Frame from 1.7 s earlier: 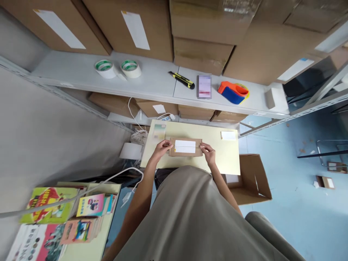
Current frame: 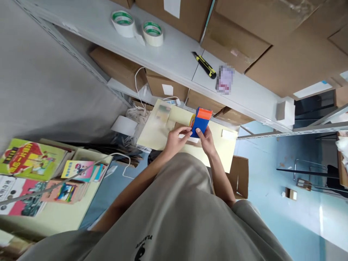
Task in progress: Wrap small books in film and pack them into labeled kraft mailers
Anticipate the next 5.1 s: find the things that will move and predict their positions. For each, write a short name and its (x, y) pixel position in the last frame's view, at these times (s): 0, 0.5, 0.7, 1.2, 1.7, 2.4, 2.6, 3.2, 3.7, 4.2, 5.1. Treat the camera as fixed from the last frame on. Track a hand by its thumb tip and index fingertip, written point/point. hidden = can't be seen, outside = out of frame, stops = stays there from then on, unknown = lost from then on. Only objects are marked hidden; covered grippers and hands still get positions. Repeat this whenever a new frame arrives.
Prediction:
orange and blue tape dispenser: (201, 122) (193, 131) (191, 134) (191, 136) (189, 140) (192, 130) (190, 129) (193, 130) (196, 135) (207, 139) (227, 145)
left hand: (193, 132)/(191, 130) (186, 128)/(184, 119) (187, 132)/(186, 123) (185, 137)/(186, 131) (180, 133)/(178, 136) (173, 127)/(170, 130) (174, 127)/(172, 130) (174, 130)/(170, 126) (188, 145)/(188, 123) (179, 140)/(184, 125) (177, 142)/(182, 126)
right hand: (197, 128)/(195, 125) (190, 139)/(194, 135) (189, 143)/(196, 139) (191, 146)/(195, 139) (187, 143)/(197, 144) (186, 132)/(200, 136) (184, 131)/(199, 135) (186, 132)/(199, 136) (189, 138)/(202, 140) (202, 142)/(212, 145) (221, 147)/(230, 149)

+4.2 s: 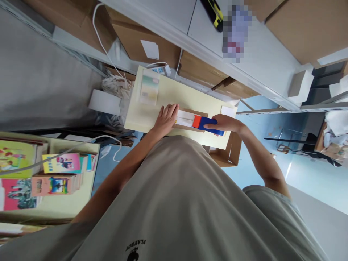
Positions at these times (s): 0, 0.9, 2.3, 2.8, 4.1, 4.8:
small labeled cardboard box: (189, 120) (189, 120) (189, 120) (189, 120) (203, 122) (196, 108)
orange and blue tape dispenser: (208, 125) (229, 128) (236, 109) (273, 55) (267, 60) (267, 60)
left hand: (174, 123)/(179, 104) (172, 125)/(176, 106) (207, 128)/(219, 100) (242, 92)/(263, 69) (187, 117)/(183, 124) (187, 118)/(175, 110)
right hand: (202, 129)/(213, 130) (223, 131)/(231, 132) (231, 113)/(238, 110) (263, 62)/(271, 54) (221, 124)/(215, 128) (198, 116)/(212, 114)

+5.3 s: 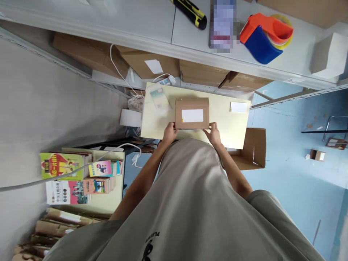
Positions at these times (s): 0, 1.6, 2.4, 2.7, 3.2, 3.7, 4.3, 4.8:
small film-wrapped book: (160, 99) (155, 97) (145, 94) (148, 77) (197, 105) (198, 122) (195, 119) (195, 119)
left hand: (177, 130)/(177, 126) (160, 104)/(158, 103) (156, 105)/(156, 105) (149, 90)/(153, 93) (185, 99)/(184, 101) (191, 113)/(193, 114) (177, 116)/(176, 107) (186, 127)/(183, 115)
right hand: (200, 129)/(206, 126) (164, 94)/(167, 90) (156, 100)/(155, 100) (157, 86)/(163, 91) (207, 108)/(209, 97) (207, 117)/(202, 116) (215, 117)/(214, 112) (203, 124)/(206, 116)

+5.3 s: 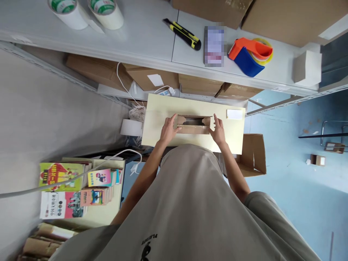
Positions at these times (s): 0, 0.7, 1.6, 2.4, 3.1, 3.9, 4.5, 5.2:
small labeled cardboard box: (194, 125) (194, 124) (194, 125) (199, 123) stops
orange and blue tape dispenser: (251, 57) (251, 57) (251, 57) (251, 57) (251, 57) (220, 97) (197, 126) (190, 133)
left hand: (179, 127)/(176, 114) (179, 124)/(180, 122) (180, 121)/(178, 123) (187, 119)/(185, 122) (219, 81)/(218, 70) (214, 121)/(211, 118) (183, 125)/(186, 126) (183, 123)/(182, 127)
right hand: (209, 127)/(212, 115) (209, 124)/(209, 126) (208, 123)/(211, 127) (214, 122)/(215, 126) (244, 73)/(251, 61) unknown

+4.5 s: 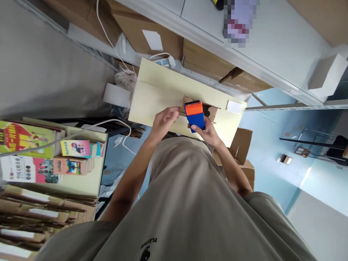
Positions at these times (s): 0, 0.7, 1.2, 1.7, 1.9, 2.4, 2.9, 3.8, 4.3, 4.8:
orange and blue tape dispenser: (195, 116) (186, 121) (190, 118) (198, 110) (197, 109) (198, 109) (196, 113) (212, 116) (211, 116) (242, 123)
right hand: (191, 125)/(191, 119) (183, 128)/(190, 126) (186, 123)/(199, 124) (192, 114)/(207, 121) (191, 113)/(205, 119) (190, 112)/(205, 118) (189, 117)/(204, 120) (201, 120)/(214, 124) (202, 117)/(210, 116) (231, 125)/(239, 130)

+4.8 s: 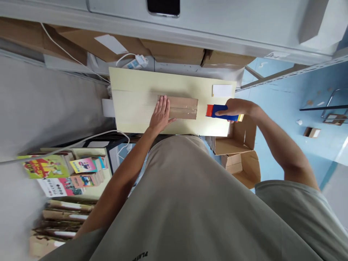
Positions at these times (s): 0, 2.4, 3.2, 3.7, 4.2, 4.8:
small labeled cardboard box: (178, 107) (178, 107) (180, 108) (159, 100) (159, 108) (159, 108)
orange and blue tape dispenser: (223, 112) hidden hidden (182, 113) (191, 126) (198, 135)
left hand: (181, 118)/(171, 99) outside (162, 108)/(162, 103) (145, 107)/(144, 100) (166, 131)/(162, 120) (186, 142)/(185, 143)

